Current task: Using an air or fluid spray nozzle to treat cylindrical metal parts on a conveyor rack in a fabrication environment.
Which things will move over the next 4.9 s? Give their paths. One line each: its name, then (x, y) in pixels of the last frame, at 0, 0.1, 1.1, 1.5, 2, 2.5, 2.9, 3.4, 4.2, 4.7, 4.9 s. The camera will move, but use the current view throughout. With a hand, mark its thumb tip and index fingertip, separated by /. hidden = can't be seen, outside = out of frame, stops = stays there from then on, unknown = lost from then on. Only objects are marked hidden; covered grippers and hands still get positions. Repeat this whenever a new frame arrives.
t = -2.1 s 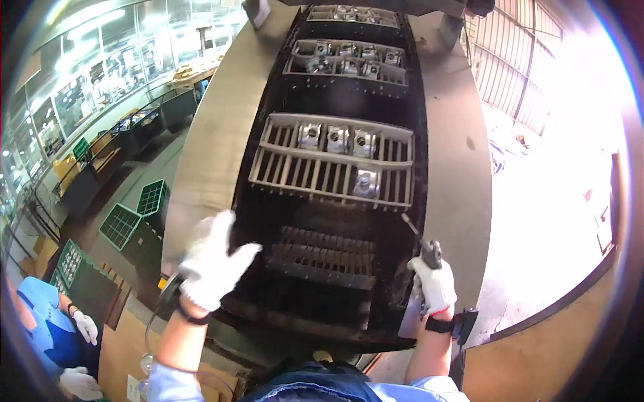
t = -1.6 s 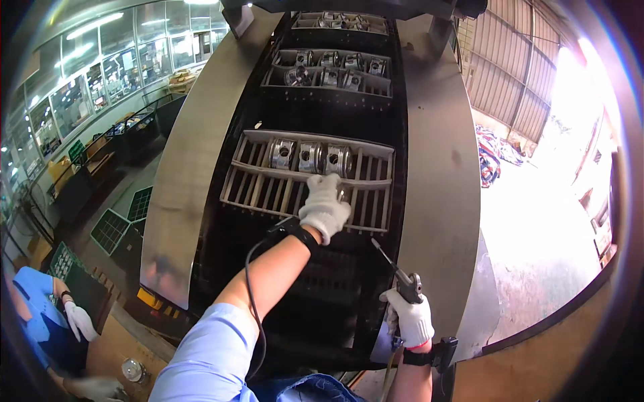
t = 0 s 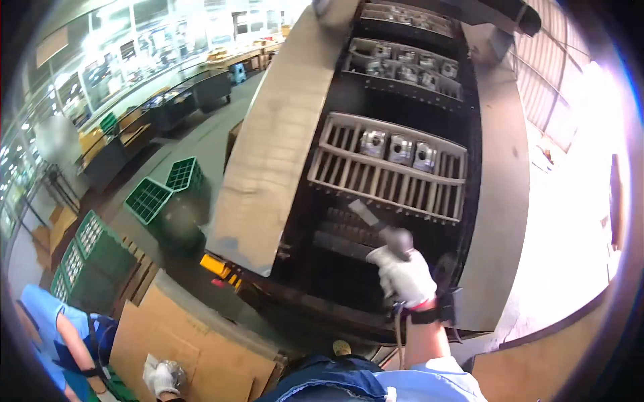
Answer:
air spray gun: (394, 239) (462, 228) (452, 253) (393, 273) (295, 345) (447, 234) (477, 252) (480, 251) (333, 322) (359, 267) (480, 230)
silver metal piston: (373, 144) (373, 144) (383, 169) (315, 210) (193, 324) (193, 344) (194, 366) hidden hidden hidden hidden
silver metal piston: (401, 151) (401, 151) (401, 151) (401, 151) (401, 151) (401, 151) (408, 157) (397, 167) (235, 280) (171, 358) hidden
left hand: (160, 356)/(153, 352) (162, 329)/(153, 324) (366, 167)/(363, 158) (318, 216)/(308, 199) (202, 317)/(191, 303) (197, 313)/(169, 302) (406, 173)/(395, 150) (381, 157)/(396, 156) (232, 281)/(221, 264) (167, 345)/(165, 342) (179, 312)/(165, 302)
right hand: (377, 262)/(376, 262) (437, 237)/(437, 245) (435, 258)/(431, 263) (378, 286)/(374, 290) (288, 357)/(293, 357) (427, 244)/(426, 250) (463, 257)/(461, 262) (462, 258)/(456, 261) (322, 335)/(318, 334) (357, 285)/(355, 286) (461, 236)/(460, 243)

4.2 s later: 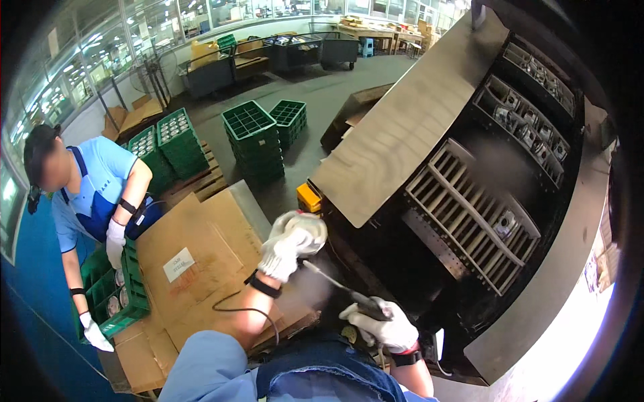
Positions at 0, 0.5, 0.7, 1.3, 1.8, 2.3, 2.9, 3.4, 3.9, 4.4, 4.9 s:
air spray gun: (370, 307) (413, 272) (513, 295) (505, 317) (475, 280) (399, 295) (273, 304) (431, 273) (556, 167) (572, 144) (577, 227)
silver metal piston: (305, 233) (200, 273) hidden hidden hidden hidden hidden hidden hidden hidden hidden
silver metal piston: (506, 225) (506, 225) (506, 225) (506, 223) (451, 207) (315, 217) (212, 277) hidden hidden hidden hidden
left hand: (302, 232)/(299, 214) (203, 260)/(202, 256) (235, 237)/(225, 223) (505, 238)/(504, 213) (438, 195)/(462, 205) (309, 214)/(312, 200) (208, 275)/(204, 276) (238, 234)/(223, 212) (422, 173)/(410, 137) (422, 167)/(414, 135) (487, 133)/(482, 104)
right hand: (356, 312)/(352, 310) (405, 285)/(401, 286) (497, 291)/(493, 297) (494, 313)/(491, 314) (457, 285)/(446, 288) (382, 307)/(376, 307) (271, 314)/(277, 312) (423, 287)/(421, 294) (552, 168)/(552, 181) (566, 151)/(566, 163) (567, 229)/(565, 231)

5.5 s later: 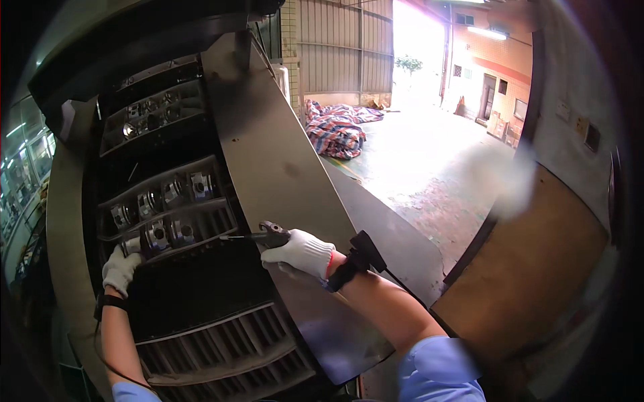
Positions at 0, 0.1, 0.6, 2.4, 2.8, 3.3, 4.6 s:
air spray gun: (272, 236) (265, 237) (270, 240) outside (260, 311) (303, 294) outside
silver metal piston: (131, 247) (126, 252) (124, 285) hidden hidden hidden hidden
silver metal piston: (157, 236) (157, 236) (157, 236) (157, 236) (157, 236) (160, 242) outside
left hand: (136, 257)/(126, 244) (130, 261)/(125, 249) (120, 291)/(113, 276) unknown
right hand: (262, 257)/(269, 264) (259, 258)/(267, 265) (260, 268)/(268, 272) outside (248, 336)/(253, 337) (294, 311)/(296, 316) outside

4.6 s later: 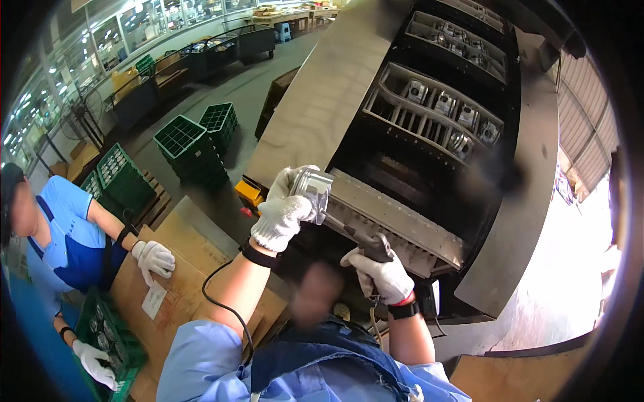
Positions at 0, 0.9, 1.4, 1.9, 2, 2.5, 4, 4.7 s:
air spray gun: (371, 245) (316, 301) (405, 228) (490, 249) (489, 252) (483, 242) (320, 249) (509, 221)
silver metal piston: (312, 195) (216, 264) hidden hidden hidden hidden hidden hidden
silver metal piston: (460, 145) (460, 145) (460, 145) (460, 145) (458, 152) (438, 154) (183, 296) hidden
left hand: (302, 198)/(307, 169) (205, 258)/(211, 253) (168, 281)/(157, 281) (441, 169)/(428, 146) (453, 163)/(437, 150) (429, 154)/(428, 139) (196, 297)/(173, 288) (414, 113)/(405, 93)
right hand: (351, 259)/(346, 264) (305, 313)/(305, 314) (390, 240)/(389, 244) (478, 250)/(475, 256) (475, 254)/(472, 257) (465, 241)/(460, 245) (311, 265)/(311, 259) (497, 223)/(492, 226)

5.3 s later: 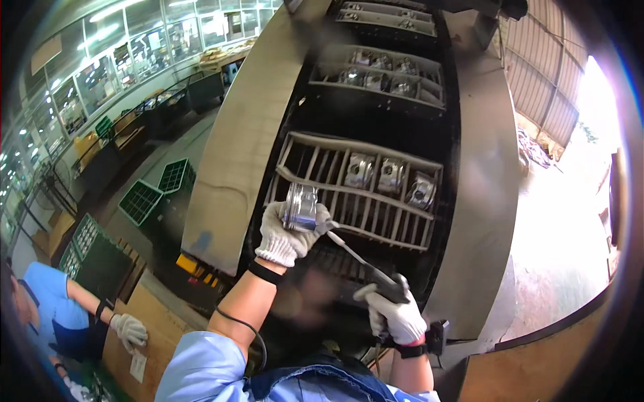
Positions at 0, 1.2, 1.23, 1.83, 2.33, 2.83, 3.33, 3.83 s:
air spray gun: (389, 286) (248, 344) (254, 339) (446, 287) (429, 289) (334, 287) (254, 350) (422, 260)
silver metal piston: (301, 208) (160, 358) (159, 364) hidden hidden hidden hidden hidden
silver metal piston: (360, 171) (360, 171) (360, 171) (360, 171) (341, 174) (265, 238) (180, 320) (158, 363)
left hand: (285, 203)/(312, 199) (157, 354)/(150, 346) (155, 357)/(150, 350) (306, 223)/(295, 188) (330, 160)/(337, 160) (248, 220)/(279, 224) (181, 313)/(173, 300) (146, 346)/(135, 342)
right hand: (371, 294)/(363, 297) (237, 356)/(246, 356) (240, 351)/(247, 352) (428, 293)/(423, 296) (409, 296)/(402, 297) (315, 303)/(310, 308) (246, 367)/(248, 366) (401, 265)/(402, 267)

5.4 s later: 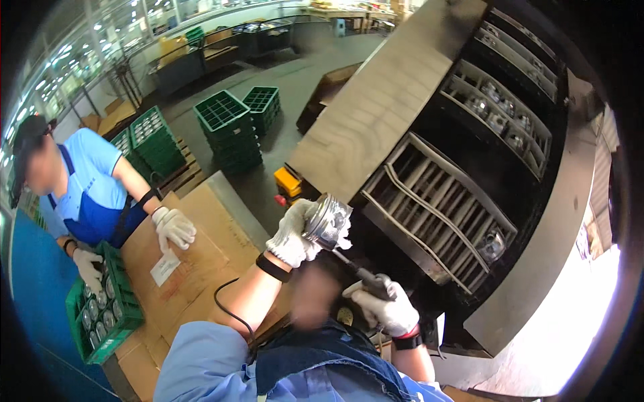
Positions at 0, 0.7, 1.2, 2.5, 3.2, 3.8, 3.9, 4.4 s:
air spray gun: (377, 284) (346, 291) (489, 317) (421, 257) (279, 288) (557, 156) (537, 156) (556, 225)
silver metal piston: (327, 221) (202, 252) hidden hidden hidden hidden hidden hidden
silver metal piston: (491, 245) (491, 245) (491, 245) (384, 195) (207, 267) (205, 269) hidden hidden
left hand: (310, 200)/(340, 209) (188, 240)/(198, 234) (265, 221)/(263, 203) (358, 192)/(378, 187) (205, 262)/(200, 253) (206, 256)/(186, 248) (217, 235)/(198, 224) (451, 136)/(450, 103)
right hand: (354, 296)/(348, 295) (329, 300)/(324, 289) (477, 315)/(474, 313) (400, 271)/(391, 271) (276, 297)/(280, 296) (535, 156)/(532, 169) (535, 156)/(534, 171) (547, 227)/(547, 237)

